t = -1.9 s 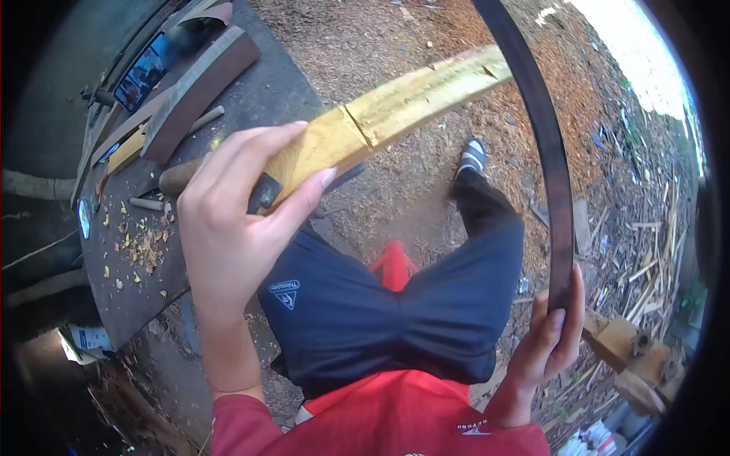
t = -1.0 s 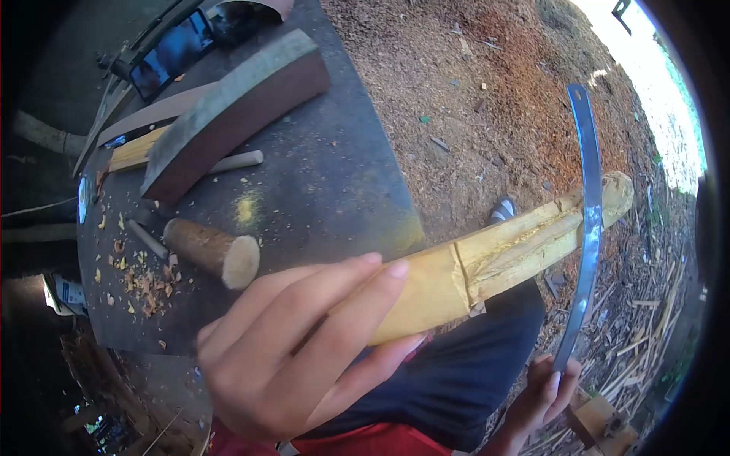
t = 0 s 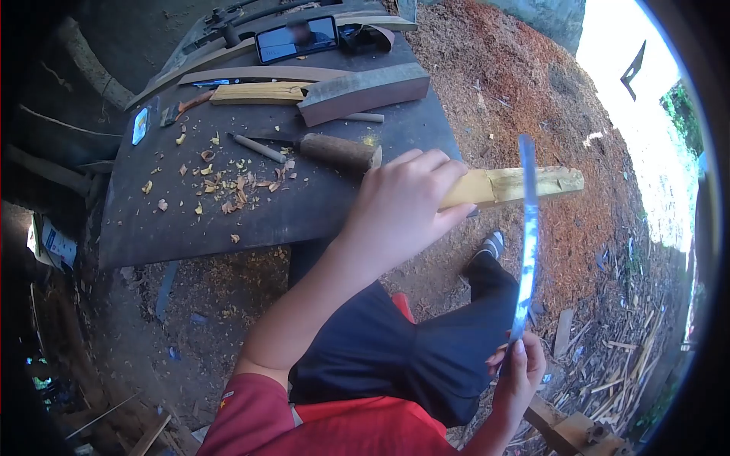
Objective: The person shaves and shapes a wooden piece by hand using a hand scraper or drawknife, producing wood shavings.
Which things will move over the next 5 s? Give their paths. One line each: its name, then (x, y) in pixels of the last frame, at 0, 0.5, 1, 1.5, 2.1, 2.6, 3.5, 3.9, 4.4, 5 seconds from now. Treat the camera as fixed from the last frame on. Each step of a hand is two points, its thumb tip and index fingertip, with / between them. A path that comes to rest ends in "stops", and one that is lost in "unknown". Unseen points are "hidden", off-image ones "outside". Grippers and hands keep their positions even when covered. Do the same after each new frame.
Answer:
thin metal hacksaw blade: (530, 245) (541, 239) (497, 244) (196, 256) (144, 221) stops
left hand: (467, 208)/(459, 176) (464, 207)/(456, 177) (446, 242)/(449, 195) (250, 310)/(253, 301) (272, 303)/(282, 290) (396, 285)/(425, 275) (456, 237)/(463, 184) (451, 216)/(453, 182) stops
right hand: (521, 342)/(510, 334) (516, 353)/(511, 334) (491, 369)/(490, 339) (222, 331)/(218, 313) (219, 343)/(213, 274) (428, 296)/(437, 268) (396, 255)/(410, 221) (393, 240)/(391, 231) (393, 240)/(386, 241) (406, 238)/(396, 234)

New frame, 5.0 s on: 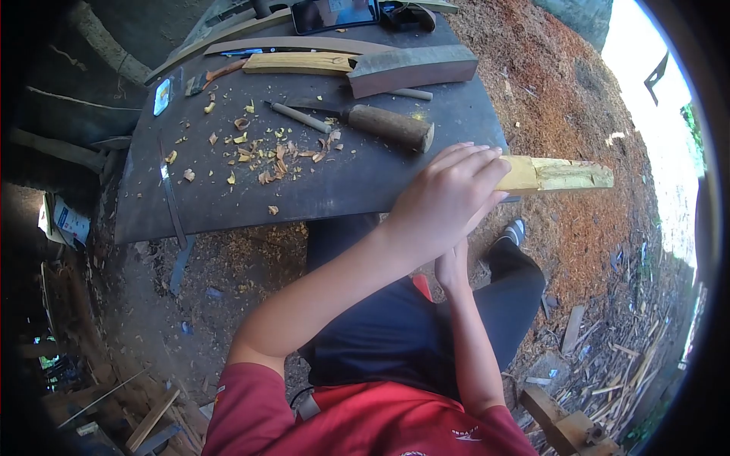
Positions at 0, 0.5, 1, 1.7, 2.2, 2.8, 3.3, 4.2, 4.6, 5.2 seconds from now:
right hand: (446, 219)/(434, 213) (448, 218)/(431, 218) (463, 194)/(450, 180) (463, 179)/(447, 168) (467, 170)/(451, 160) (462, 156)/(444, 152) (464, 153)/(444, 147) (466, 149)/(445, 140) (483, 156)/(459, 143) (476, 180)/(453, 167)

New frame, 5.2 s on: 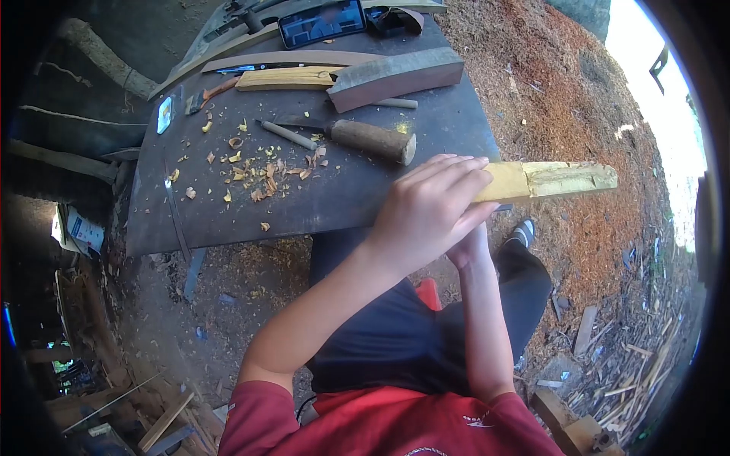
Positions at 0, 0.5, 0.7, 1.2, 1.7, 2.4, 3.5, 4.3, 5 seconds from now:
metal C-clamp: hidden hidden hidden hidden (464, 190) (418, 199) (429, 207) (447, 208) (455, 233)
left hand: (486, 209)/(483, 179) (490, 208)/(487, 176) (488, 210)/(485, 178) (488, 207)/(484, 177) (494, 210)/(487, 176) (407, 264)/(380, 234) (447, 240)/(433, 233) (432, 229)/(436, 221) (391, 237)/(387, 223)
right hand: (470, 187)/(447, 173) (478, 180)/(445, 165) (469, 181)/(440, 169) (475, 190)/(449, 174) (474, 193)/(456, 191) (433, 248)/(442, 219) (447, 229)/(443, 216) (440, 239)/(453, 237) (443, 219)/(427, 227)

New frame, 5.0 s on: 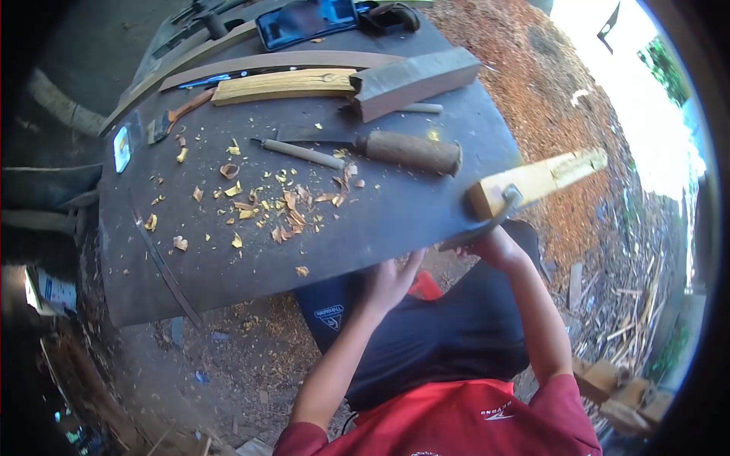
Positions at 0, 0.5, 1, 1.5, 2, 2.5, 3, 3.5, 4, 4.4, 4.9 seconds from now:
metal C-clamp: (479, 230) (494, 204) hidden hidden hidden hidden (502, 202) (499, 201) (492, 199) (473, 203) (513, 206)
left hand: (422, 247)/(411, 233) (516, 249)/(514, 199) (514, 213)/(522, 184) (514, 211)/(520, 189) (514, 212)/(522, 190) (516, 210)/(521, 190) (513, 211)/(521, 190) (514, 216)/(520, 192) (514, 209)/(521, 189) (518, 210)/(523, 193) (517, 211)/(522, 195)
right hand: (462, 218)/(445, 228) (439, 211)/(422, 223) (442, 208)/(419, 206) (446, 205)/(425, 195) (454, 244)/(436, 239) (437, 237)/(428, 231) (428, 222)/(421, 211) (425, 179)/(413, 174) (453, 196)/(440, 192) (468, 202)/(457, 201) (470, 227)/(480, 199)

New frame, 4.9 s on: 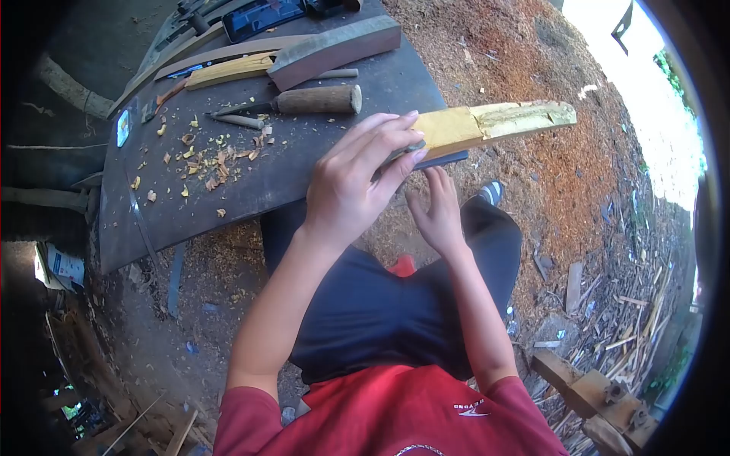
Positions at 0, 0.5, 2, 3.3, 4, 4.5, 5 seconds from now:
metal C-clamp: (405, 149) hidden (404, 159) (397, 155) (401, 157) (402, 157) (391, 153)
right hand: (412, 193)/(422, 164) (410, 182)/(411, 174) (394, 180)/(377, 175) (390, 209)/(374, 204) (394, 168)/(362, 170) (410, 167)/(396, 152) (431, 212)/(414, 203)

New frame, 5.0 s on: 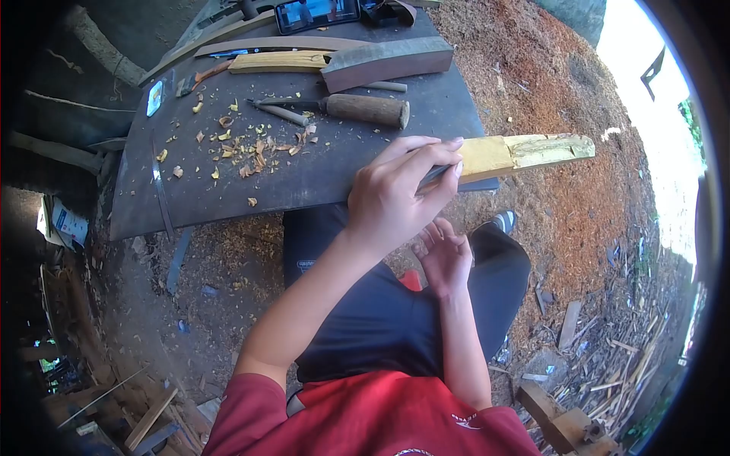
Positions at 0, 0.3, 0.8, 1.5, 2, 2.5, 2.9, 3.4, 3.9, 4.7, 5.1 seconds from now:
yellow notched wooden piece: (505, 154) (506, 154) (505, 152) (505, 152) (510, 152) (514, 158) (505, 155) (514, 156) (518, 155) (522, 162) (520, 170)
metal C-clamp: (433, 174) (435, 174) (435, 175) (434, 176) (423, 181) (378, 175) (404, 209) (394, 208) (429, 179) (430, 183) (430, 185)
left hand: (452, 168)/(452, 159) (451, 169)/(451, 159) (450, 169)/(452, 158) (451, 169)/(452, 158) (455, 168)/(455, 159) (456, 167)/(459, 157) (457, 165)/(455, 157) (457, 165)/(458, 157) (457, 168)/(458, 156) (455, 171)/(436, 173) (457, 182)/(436, 177)
right hand: (452, 233)/(438, 223) (445, 227)/(423, 233) (429, 196)/(392, 184) (451, 219)/(433, 220) (428, 202)/(404, 211) (434, 183)/(403, 174) (453, 222)/(434, 230) (430, 183)/(399, 175) (472, 214)/(475, 204) (529, 138)/(527, 139) (532, 139)/(531, 146)

